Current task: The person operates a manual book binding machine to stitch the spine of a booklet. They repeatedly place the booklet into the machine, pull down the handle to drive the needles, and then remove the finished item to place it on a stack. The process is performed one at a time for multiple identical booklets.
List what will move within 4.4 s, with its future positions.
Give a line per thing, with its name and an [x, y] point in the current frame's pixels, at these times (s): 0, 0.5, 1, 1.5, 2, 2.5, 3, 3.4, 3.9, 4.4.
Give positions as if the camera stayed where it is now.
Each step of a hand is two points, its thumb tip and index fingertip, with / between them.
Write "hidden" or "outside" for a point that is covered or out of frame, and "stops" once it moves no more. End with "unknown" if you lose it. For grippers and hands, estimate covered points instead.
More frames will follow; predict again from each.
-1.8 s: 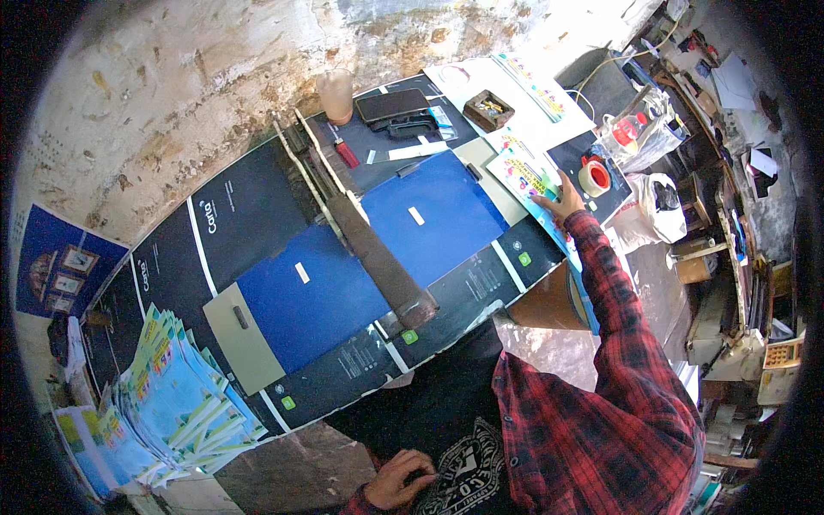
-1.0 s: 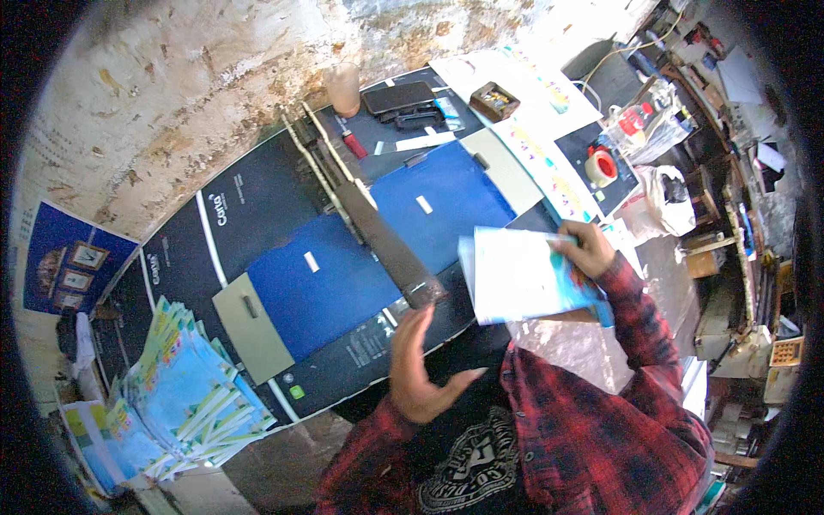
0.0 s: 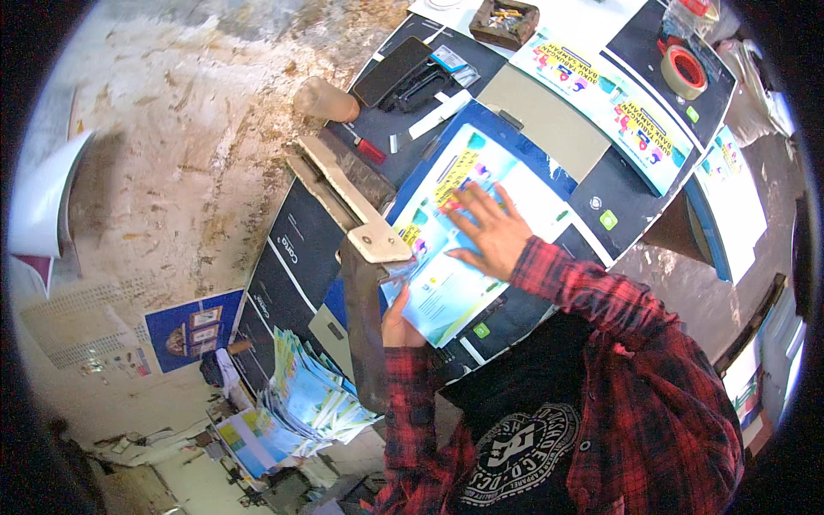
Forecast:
light blue printed booklet: [466, 232] [474, 218] [474, 219] [470, 220] [468, 223] [479, 214] [477, 216] [474, 220] [463, 238] [461, 236]
binding machine's dark metal lever handle: [364, 322] [364, 322] [364, 322] [364, 322] [364, 322] [364, 322] [364, 322] [364, 322] [343, 309] [397, 291]
left hand: [403, 287]/[417, 273] [393, 283]/[406, 277] [391, 289]/[401, 285] [389, 287]/[401, 284] [387, 291]/[399, 290] [398, 284]/[408, 279] [431, 288]/[410, 274] [454, 283]/[425, 263] stops
right hand: [453, 253]/[451, 208] [463, 228]/[463, 175] [450, 225]/[462, 167] [448, 227]/[461, 166] [446, 228]/[457, 168] [451, 217]/[461, 160] [439, 233]/[435, 182] [479, 193]/[465, 152] [321, 339]/[298, 267] [399, 338]/[362, 267]

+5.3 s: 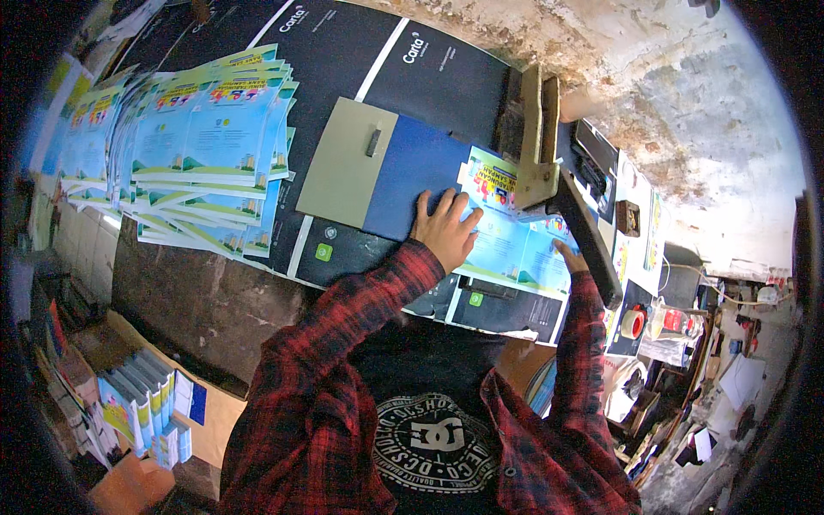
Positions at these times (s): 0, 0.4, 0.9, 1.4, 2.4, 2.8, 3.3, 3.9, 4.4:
light blue printed booklet: [525, 229] [520, 222] [517, 233] [513, 233] [500, 216] [486, 215] [485, 216] [485, 218] [480, 212]
binding machine's dark metal lever handle: [587, 238] [587, 238] [554, 229] [593, 247] [593, 247] [593, 247] [593, 247] [559, 221] [598, 248]
left hand: [473, 237]/[478, 212] [468, 233]/[472, 208] [469, 232]/[475, 209] [453, 214]/[439, 200] [398, 168]/[392, 181] [459, 235]/[458, 192] [472, 243]/[466, 203] stops
right hand: [554, 245]/[582, 224] [606, 196]/[630, 159] [498, 261]/[547, 214] [529, 261]/[558, 234] [493, 242]/[522, 212] [497, 244]/[525, 213] [614, 214]/[607, 193] [487, 259]/[545, 215] [549, 232]/[557, 223]

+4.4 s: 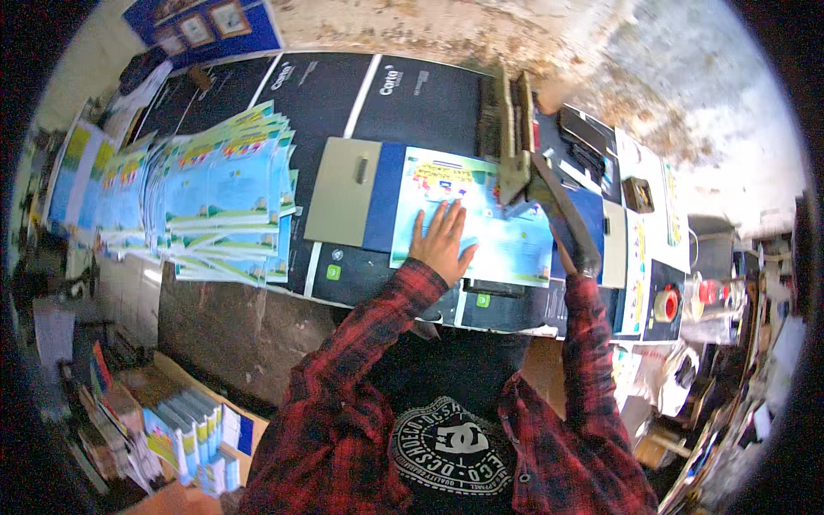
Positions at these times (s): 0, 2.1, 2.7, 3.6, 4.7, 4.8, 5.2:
light blue printed booklet: [474, 219] [323, 197] [219, 190] stops
light blue printed booklet: [636, 273] [636, 273] [624, 264] [594, 285] [492, 267] [494, 261] [518, 229]
left hand: [469, 246]/[454, 209] [226, 192]/[229, 176] [222, 193]/[221, 167] [575, 280]/[566, 226] [439, 270]/[434, 261] [439, 257]/[434, 249] [442, 212]/[442, 212]
right hand: [548, 222]/[556, 211] [561, 273]/[577, 252] [613, 274]/[645, 270] [612, 289]/[609, 290] [565, 273]/[579, 258] [564, 260]/[576, 249] [527, 235]/[548, 213]

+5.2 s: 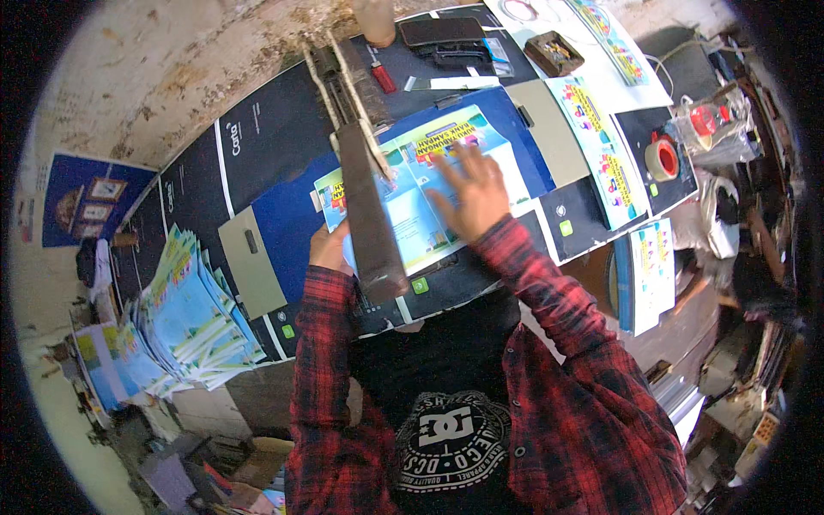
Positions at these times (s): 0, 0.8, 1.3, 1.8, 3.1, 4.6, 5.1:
light blue printed booklet: [418, 191] [446, 178] [453, 173] [460, 173] [423, 192] [379, 205] [383, 210]
binding machine's dark metal lever handle: [369, 212] [369, 212] [369, 212] [369, 212] [376, 196] [361, 203] [399, 203]
left hand: [344, 216]/[352, 211] [324, 212]/[332, 214] [341, 208]/[348, 206] [352, 212]/[352, 204] [409, 222]/[380, 194] [374, 236]/[356, 212] [373, 233]/[352, 210]
right hand: [439, 187]/[449, 149] [416, 183]/[445, 139] [416, 176]/[453, 133] [399, 188]/[421, 141] [374, 248]/[373, 169] [310, 175]/[312, 96] [371, 203]/[353, 135]

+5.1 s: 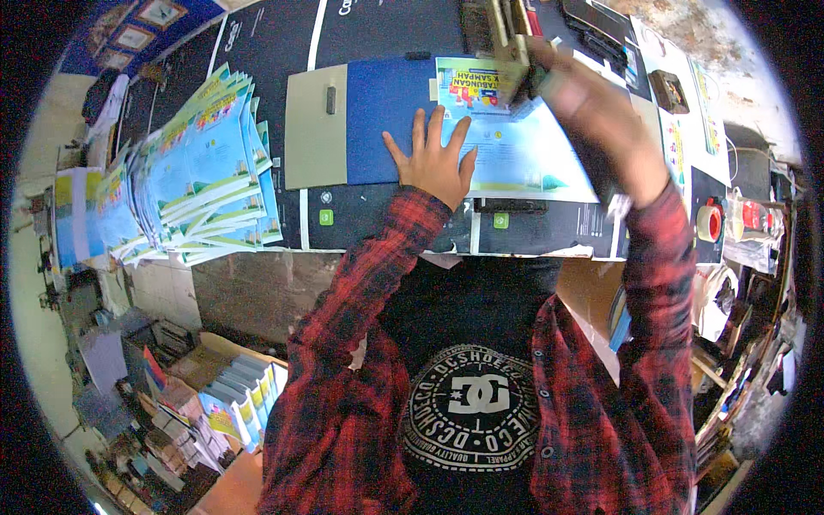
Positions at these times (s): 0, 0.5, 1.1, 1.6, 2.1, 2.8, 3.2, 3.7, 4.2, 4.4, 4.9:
light blue printed booklet: [515, 131] [507, 141] [474, 129] [472, 130] [486, 128] [484, 128] [437, 130] [432, 129] [434, 133] [431, 129] [358, 135]
binding machine's dark metal lever handle: [586, 129] [581, 117] [581, 117] [581, 117] [549, 110] [590, 114] [590, 114] [590, 114] [542, 108] [583, 118] [583, 118]
left hand: [468, 152]/[457, 120] [414, 127]/[418, 120] [368, 117]/[370, 123] [472, 166]/[451, 121] [480, 168]/[458, 121] [476, 164]/[453, 119] [436, 162]/[411, 120] [429, 161]/[406, 120] [416, 158]/[394, 118] [358, 151]/[329, 125] [255, 143]/[252, 135]
right hand: [540, 115]/[541, 50] [543, 174]/[557, 124] [510, 144]/[538, 104] [524, 140]/[541, 109] [497, 155]/[533, 80] [576, 137]/[579, 127] [561, 120]/[556, 113] [604, 35]/outside [489, 172]/[526, 97] [581, 58]/[572, 18] [563, 159]/[571, 136]

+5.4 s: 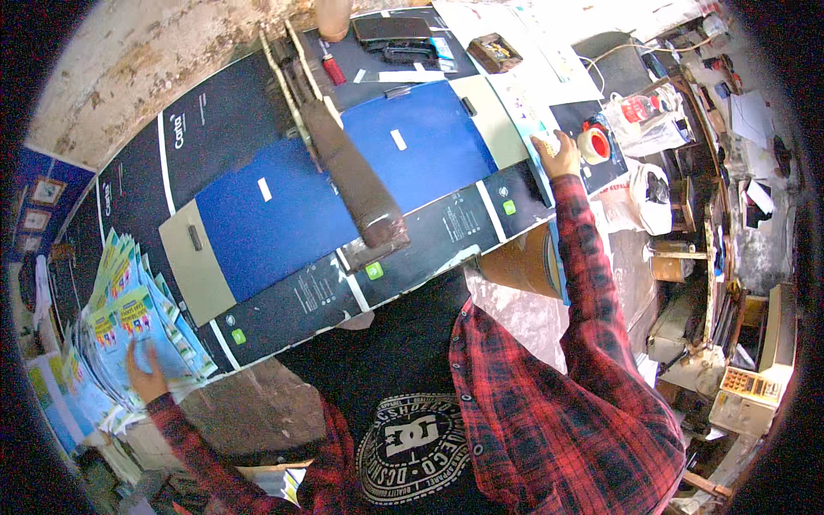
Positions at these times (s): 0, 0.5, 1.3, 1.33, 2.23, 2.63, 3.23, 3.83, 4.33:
light blue printed booklet: [135, 341] [117, 344] stops
light blue printed booklet: [528, 122] [517, 124] [524, 149] [516, 152] [375, 222] [370, 205] [375, 182] [379, 174] [382, 170]
left hand: [147, 354]/[131, 348] [141, 350]/[117, 323] [445, 331]/[436, 262] [456, 297]/[438, 227] [311, 244]/[311, 236] [290, 254]/[283, 239] [269, 207]/[278, 208] [278, 202]/[278, 206] [284, 196]/[286, 203]
right hand: [522, 143]/[547, 130] [514, 145]/[557, 117] [532, 145]/[540, 137] [531, 150]/[536, 143] [425, 191]/[446, 152] [421, 170]/[442, 130] [368, 180]/[388, 141] [360, 169]/[394, 129] [349, 166]/[387, 125]

